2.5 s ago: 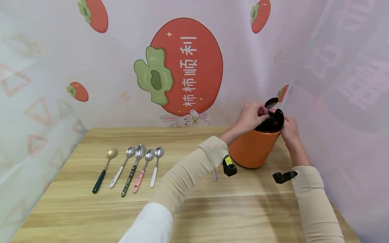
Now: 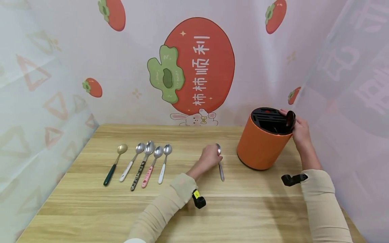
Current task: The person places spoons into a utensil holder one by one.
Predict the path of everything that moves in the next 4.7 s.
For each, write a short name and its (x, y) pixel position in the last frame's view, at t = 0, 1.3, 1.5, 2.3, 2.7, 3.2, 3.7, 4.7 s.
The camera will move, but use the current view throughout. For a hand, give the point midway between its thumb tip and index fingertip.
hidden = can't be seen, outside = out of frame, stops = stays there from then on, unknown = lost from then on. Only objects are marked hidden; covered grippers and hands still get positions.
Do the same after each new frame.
all-steel spoon: (220, 162) (217, 162) (217, 162) (222, 148) (226, 143) (238, 132) (257, 115) (284, 109)
left hand: (217, 159) (215, 161) (214, 162) (221, 151) (225, 145) (236, 136) (254, 120) (279, 111)

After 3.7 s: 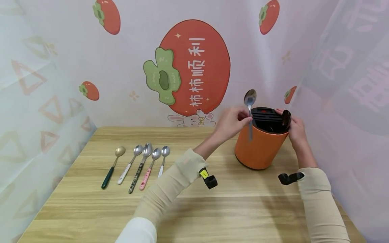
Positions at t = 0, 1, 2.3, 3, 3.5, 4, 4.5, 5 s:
all-steel spoon: (250, 115) (275, 108) hidden hidden hidden hidden hidden hidden
left hand: (250, 120) (275, 111) (230, 125) (200, 138) (176, 150) (150, 160) (136, 165) (134, 169)

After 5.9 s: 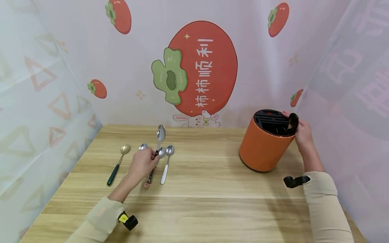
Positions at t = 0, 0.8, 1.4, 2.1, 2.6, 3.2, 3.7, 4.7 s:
large spoon with black patterned handle: (156, 155) (192, 145) (228, 134) (263, 113) (273, 99) (269, 113) (265, 117) hidden
left hand: (153, 159) (188, 149) (223, 138) (258, 117) (268, 102) (266, 115) (262, 123) (222, 134)

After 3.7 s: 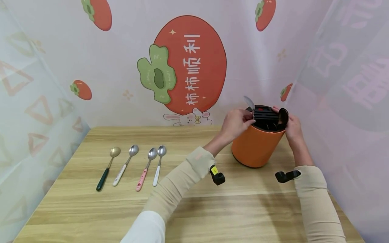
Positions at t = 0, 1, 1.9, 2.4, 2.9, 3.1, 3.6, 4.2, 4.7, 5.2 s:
small spoon with plain white handle: (159, 165) (159, 165) (159, 165) (154, 166) (155, 166) (157, 165) (170, 157) (183, 143) (200, 135) (218, 127)
left hand: (253, 120) (213, 133) (165, 156) (154, 170) (154, 172) (156, 172) (170, 162) (188, 152) (206, 142) (222, 135)

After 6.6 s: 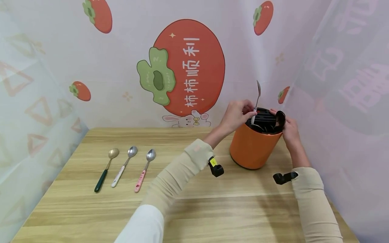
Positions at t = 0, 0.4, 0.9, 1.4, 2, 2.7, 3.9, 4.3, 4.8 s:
small spoon with plain white handle: (256, 107) (251, 116) hidden hidden hidden hidden hidden hidden hidden
left hand: (254, 112) (248, 118) (222, 126) (206, 134) (186, 143) (158, 154) (140, 176) (141, 178) (150, 169)

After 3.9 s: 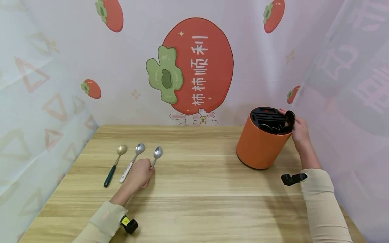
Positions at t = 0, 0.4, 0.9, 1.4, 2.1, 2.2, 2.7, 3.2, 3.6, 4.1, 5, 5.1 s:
pink-handled spoon: (152, 167) (153, 168) (159, 164) (170, 158) (192, 148) (195, 147) (214, 137) (233, 123) (244, 114) (257, 102) (266, 109) (267, 112)
left hand: (147, 173) (148, 175) (157, 166) (167, 161) (189, 153) (193, 152) (212, 142) (231, 128) (242, 119) (255, 107) (264, 114) (264, 116)

